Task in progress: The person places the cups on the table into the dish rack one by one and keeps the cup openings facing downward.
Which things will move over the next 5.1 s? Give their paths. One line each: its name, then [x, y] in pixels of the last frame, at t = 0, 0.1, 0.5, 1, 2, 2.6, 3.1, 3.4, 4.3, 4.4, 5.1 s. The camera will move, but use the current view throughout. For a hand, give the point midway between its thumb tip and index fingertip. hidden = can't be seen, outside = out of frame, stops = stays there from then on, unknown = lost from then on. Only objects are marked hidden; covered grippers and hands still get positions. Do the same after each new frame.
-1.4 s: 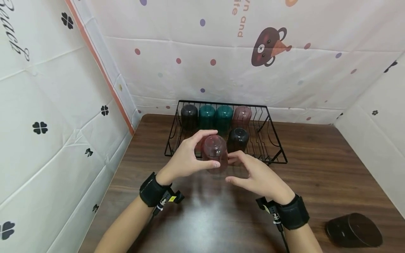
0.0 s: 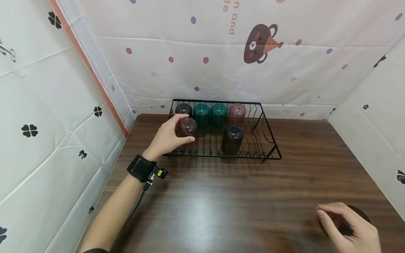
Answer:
pink translucent cup: [188, 133] [187, 133] [184, 133] [184, 135] [182, 136] stops
dark gray translucent cup: [347, 221] [347, 221] [347, 221] [347, 221] [309, 208] [281, 201] [259, 197] [248, 196] [222, 195] [219, 195] [211, 196]
left hand: [191, 127] [191, 127] [188, 128] [187, 131] [186, 132] [186, 129] [190, 134] [202, 157] [217, 196] [217, 198] [214, 202]
right hand: [324, 210] [336, 213] [363, 229] [357, 231] [311, 219] [285, 216] [262, 212] [251, 211] [225, 211] [223, 212] [215, 200]

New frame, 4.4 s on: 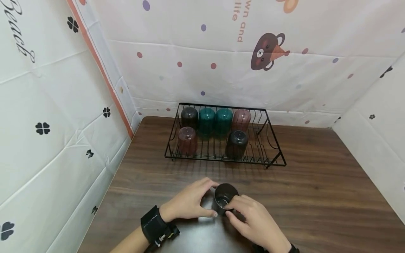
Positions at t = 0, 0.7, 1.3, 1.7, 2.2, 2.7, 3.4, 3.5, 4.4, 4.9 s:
dark gray translucent cup: [225, 199] [217, 199] [217, 200] [218, 198] [219, 196] [219, 194] stops
left hand: [221, 202] [218, 206] [218, 208] [219, 206] [219, 203] [217, 199] [216, 197] [215, 196] [214, 194] [214, 192]
right hand: [226, 216] [219, 204] [217, 201] [218, 200] [221, 195] [226, 194] [229, 195] [230, 195] stops

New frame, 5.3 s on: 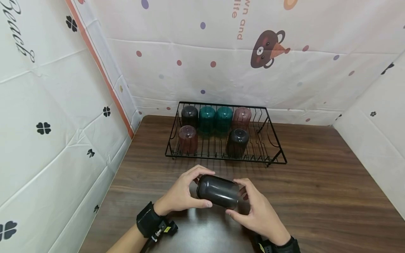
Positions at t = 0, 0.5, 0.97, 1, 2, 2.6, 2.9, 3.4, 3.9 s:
dark gray translucent cup: [218, 192] [220, 191] [221, 192] [222, 192] [226, 191] [224, 179] [221, 162] [213, 140] hidden
left hand: [214, 190] [217, 189] [222, 192] [222, 192] [231, 191] [229, 179] [225, 160] [217, 136] unknown
right hand: [231, 198] [229, 199] [226, 201] [226, 201] [224, 199] [227, 197] [228, 197] [249, 175] unknown

